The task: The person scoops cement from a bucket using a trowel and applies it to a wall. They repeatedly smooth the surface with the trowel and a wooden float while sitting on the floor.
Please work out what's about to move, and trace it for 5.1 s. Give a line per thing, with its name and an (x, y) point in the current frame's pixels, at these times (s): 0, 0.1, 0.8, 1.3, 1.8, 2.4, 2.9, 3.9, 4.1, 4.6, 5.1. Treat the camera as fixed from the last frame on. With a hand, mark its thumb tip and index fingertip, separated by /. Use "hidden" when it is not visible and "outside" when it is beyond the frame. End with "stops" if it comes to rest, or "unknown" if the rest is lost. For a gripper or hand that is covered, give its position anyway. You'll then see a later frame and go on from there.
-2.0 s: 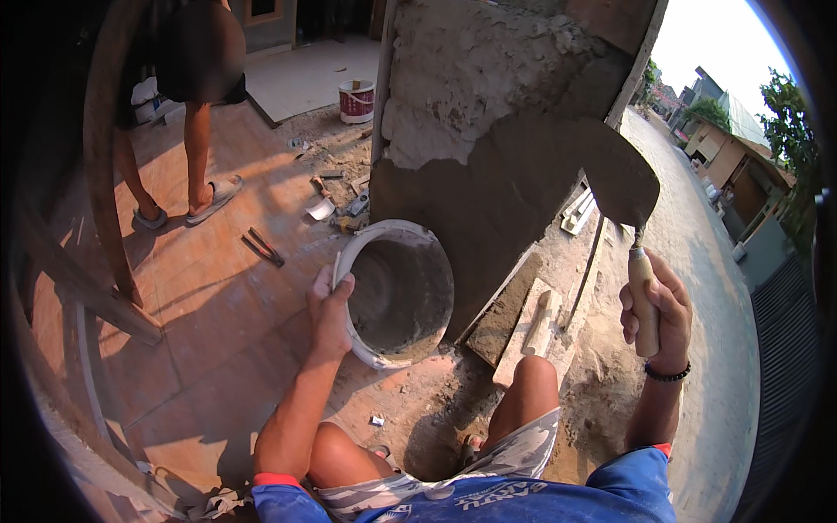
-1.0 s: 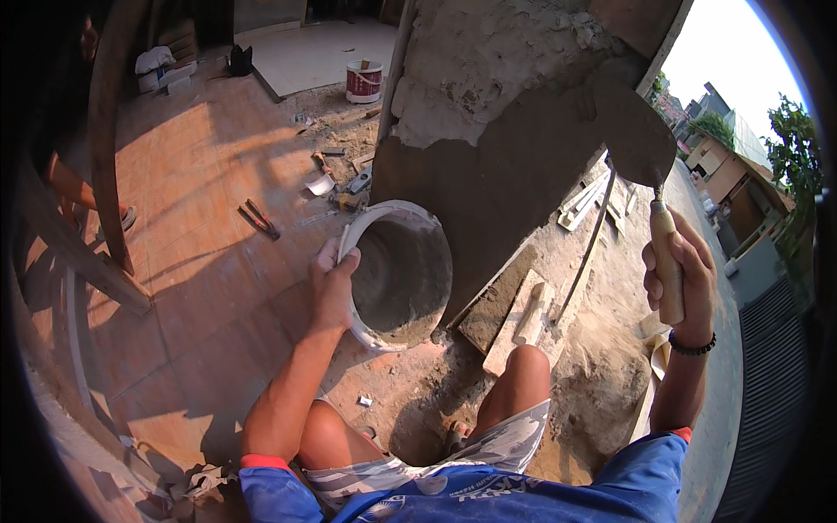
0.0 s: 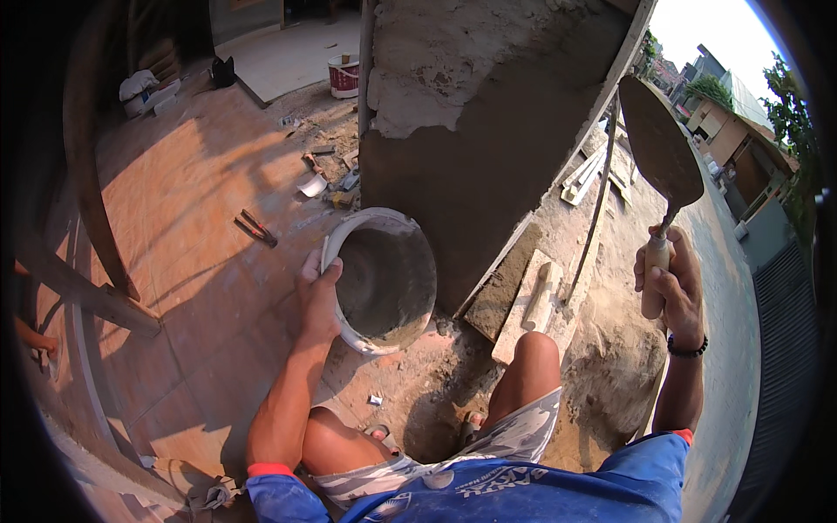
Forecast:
white cement bucket: (379, 281) (382, 281) (374, 287) (382, 285) (388, 284) (350, 284) (348, 289) (364, 294) (386, 305) (374, 280) (360, 272)
steel trowel with wooden handle: (670, 177) (619, 222) (565, 227) (609, 195) (619, 148) (471, 251) (482, 223) (359, 306) (402, 313) (385, 296) (382, 283)
left hand: (340, 263)/(338, 245) (343, 262)/(341, 242) (334, 268)/(333, 257) (342, 264)/(341, 250) (349, 261)/(350, 248) (317, 263)/(316, 256) (317, 269)/(315, 258) (325, 282)/(327, 256) (349, 286)/(351, 266) (327, 270)/(322, 246) (320, 268)/(311, 245)
right hand: (651, 265)/(649, 231) (613, 296)/(619, 268) (595, 253)/(593, 233) (628, 234)/(639, 211) (629, 203)/(624, 219) (490, 303)/(490, 289) (492, 267)/(490, 256) (413, 332)/(401, 317) (443, 316)/(436, 309) (432, 322)/(416, 300) (417, 317)/(412, 307)

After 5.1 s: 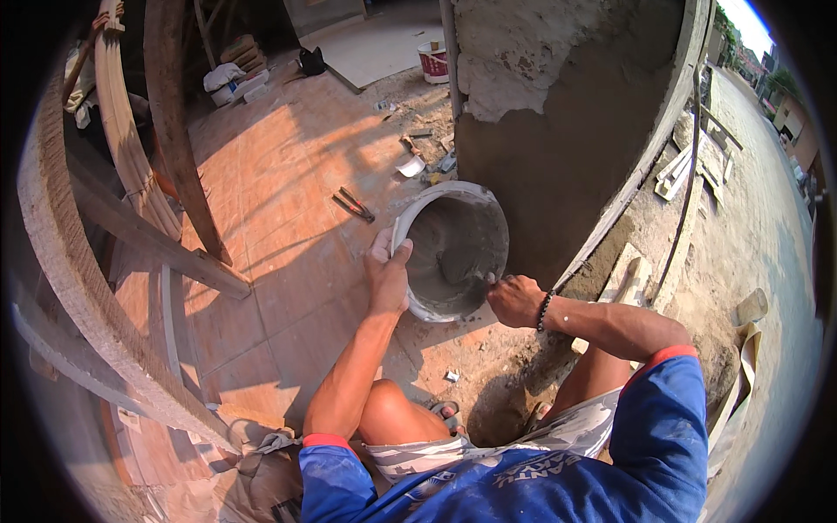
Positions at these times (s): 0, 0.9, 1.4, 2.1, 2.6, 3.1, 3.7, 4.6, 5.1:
white cement bucket: (449, 251) (447, 247) (442, 239) (449, 234) (465, 249) (453, 251) (409, 245) (429, 249) (428, 256)
steel trowel with wooden handle: (469, 264) (499, 223) (464, 273) (494, 253) (487, 288) (455, 305) (476, 228) (552, 179) (542, 182)
left hand: (410, 244)/(403, 224) (406, 249)/(401, 231) (404, 247)/(399, 228) (399, 244)/(392, 221) (421, 247)/(413, 225) (408, 238)/(404, 220) (365, 238)/(364, 232) (387, 238)/(387, 230) (389, 246)/(389, 239)
right hand: (500, 299)/(497, 289) (525, 276)/(525, 258) (491, 297)/(496, 303) (537, 293)/(519, 268) (537, 328)/(516, 296) (490, 349)/(480, 316) (490, 291)/(489, 255) (545, 230)/(553, 201) (545, 229)/(547, 204)

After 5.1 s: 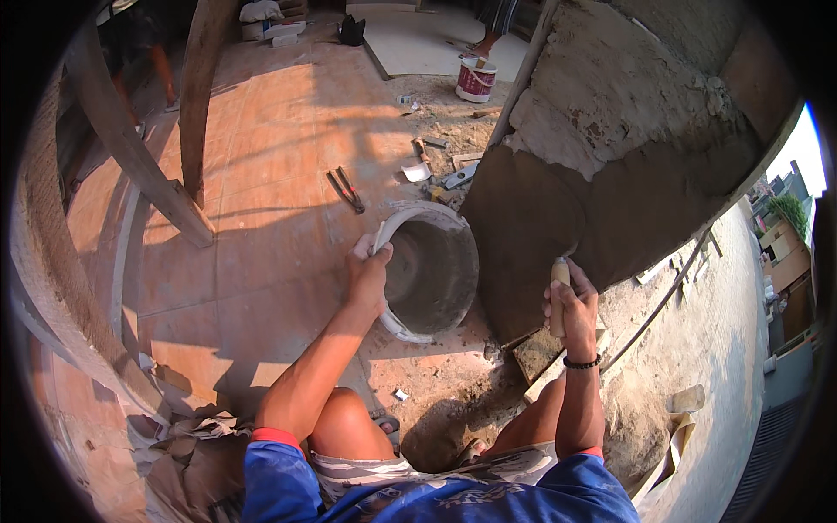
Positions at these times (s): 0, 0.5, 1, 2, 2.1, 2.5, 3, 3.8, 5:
white cement bucket: (425, 271) (406, 283) (398, 287) (364, 270) stops
steel trowel with wooden handle: (556, 235) (549, 235) (404, 313) (381, 285) stops
wooden plastering float: (551, 375) (551, 375) (551, 375) (551, 375) (551, 375) (606, 353) (574, 360) (508, 340) (402, 301)
left hand: (390, 247)/(391, 239) (370, 253)/(367, 241) (352, 259)/(355, 255) (290, 258)/(280, 257) (288, 250)/(272, 245) (336, 250)/(328, 233) (499, 415)/(487, 417) (461, 339)/(480, 345) (401, 318)/(426, 316)
right hand: (551, 283)/(556, 259) (544, 287)/(552, 262) (427, 350)/(421, 350) (581, 381)/(587, 362) (581, 374)/(582, 353) (572, 371)/(569, 359) (535, 396)/(533, 367) (560, 373)/(549, 352) (513, 387)/(513, 386)

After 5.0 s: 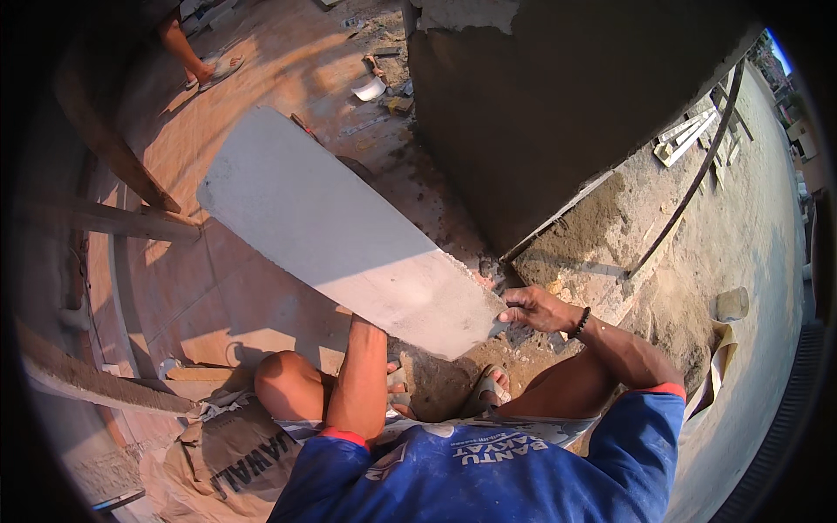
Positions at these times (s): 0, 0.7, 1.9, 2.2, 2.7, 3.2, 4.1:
wooden plastering float: (347, 242) (385, 276) (353, 259) (460, 251) (508, 293) (461, 206) (475, 177)
left hand: (364, 256)/(390, 248) (369, 275)/(394, 270) (410, 277)/(401, 253) (431, 258)/(443, 257) (491, 267)/(485, 265) (438, 188)/(424, 187) (444, 155)/(422, 156)
right hand: (501, 317)/(507, 312) (474, 300)/(466, 274) (538, 313)/(528, 293) (564, 295)/(525, 274) (614, 340)/(608, 314) (534, 305)/(540, 265) (614, 337)/(631, 316)

